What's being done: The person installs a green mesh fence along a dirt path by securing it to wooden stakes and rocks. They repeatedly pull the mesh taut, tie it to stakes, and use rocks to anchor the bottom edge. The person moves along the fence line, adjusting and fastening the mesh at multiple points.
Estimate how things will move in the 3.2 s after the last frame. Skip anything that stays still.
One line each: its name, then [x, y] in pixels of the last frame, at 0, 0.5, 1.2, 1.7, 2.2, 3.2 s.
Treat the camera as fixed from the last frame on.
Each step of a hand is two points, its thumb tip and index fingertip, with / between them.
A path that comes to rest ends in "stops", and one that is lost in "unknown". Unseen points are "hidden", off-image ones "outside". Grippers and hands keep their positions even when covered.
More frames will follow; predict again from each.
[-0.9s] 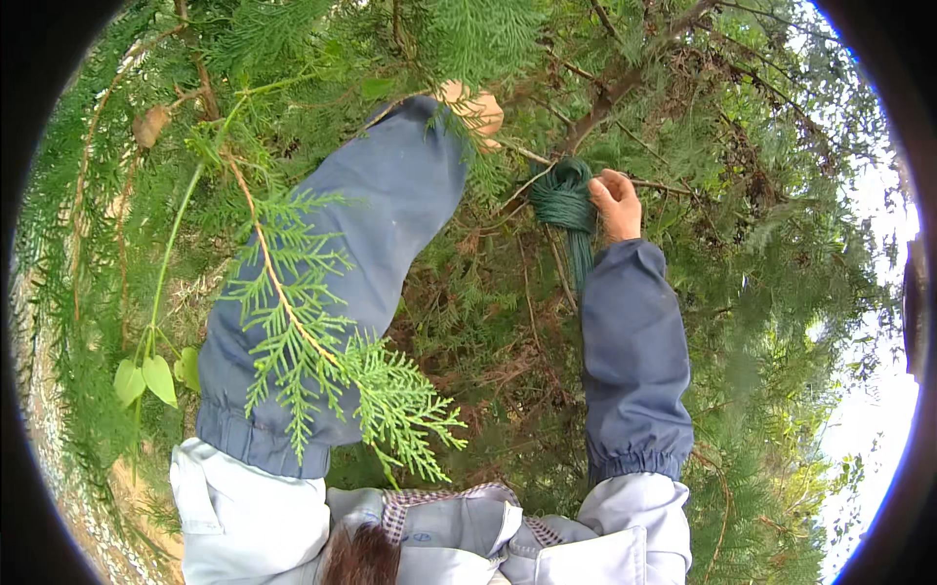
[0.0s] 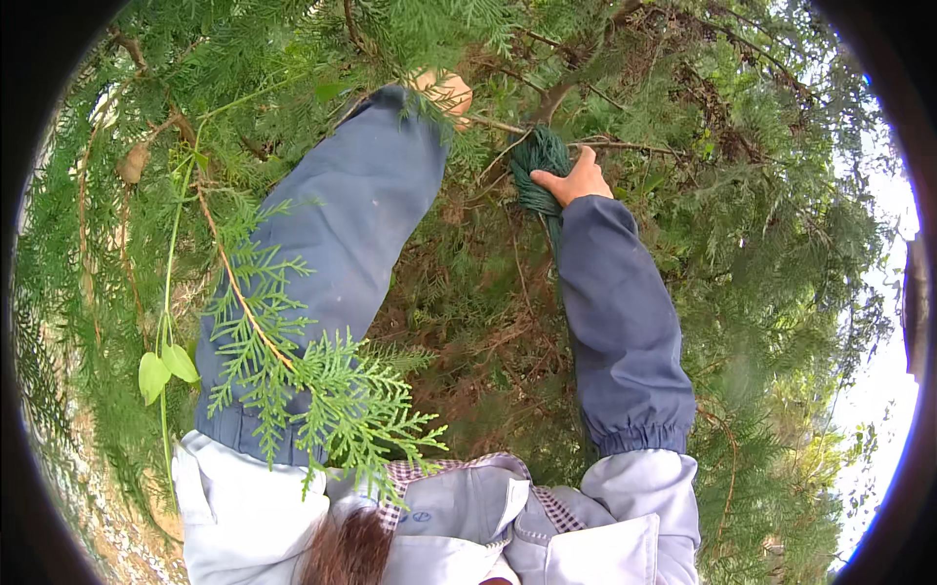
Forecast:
green mesh netting bundle: [539, 171] [572, 182] [554, 199] [556, 189] [548, 206] [554, 287]
left hand: [465, 126]/[440, 110] [462, 143]/[435, 121] [458, 147]/[424, 127] [455, 151]/[423, 138] [451, 155]/[421, 142] [445, 149]/[414, 136]
right hand: [541, 171]/[580, 161] [551, 199]/[594, 172] [547, 215]/[534, 215] [518, 187]/[528, 185] [513, 229]/[537, 211] [552, 381]/[548, 346]

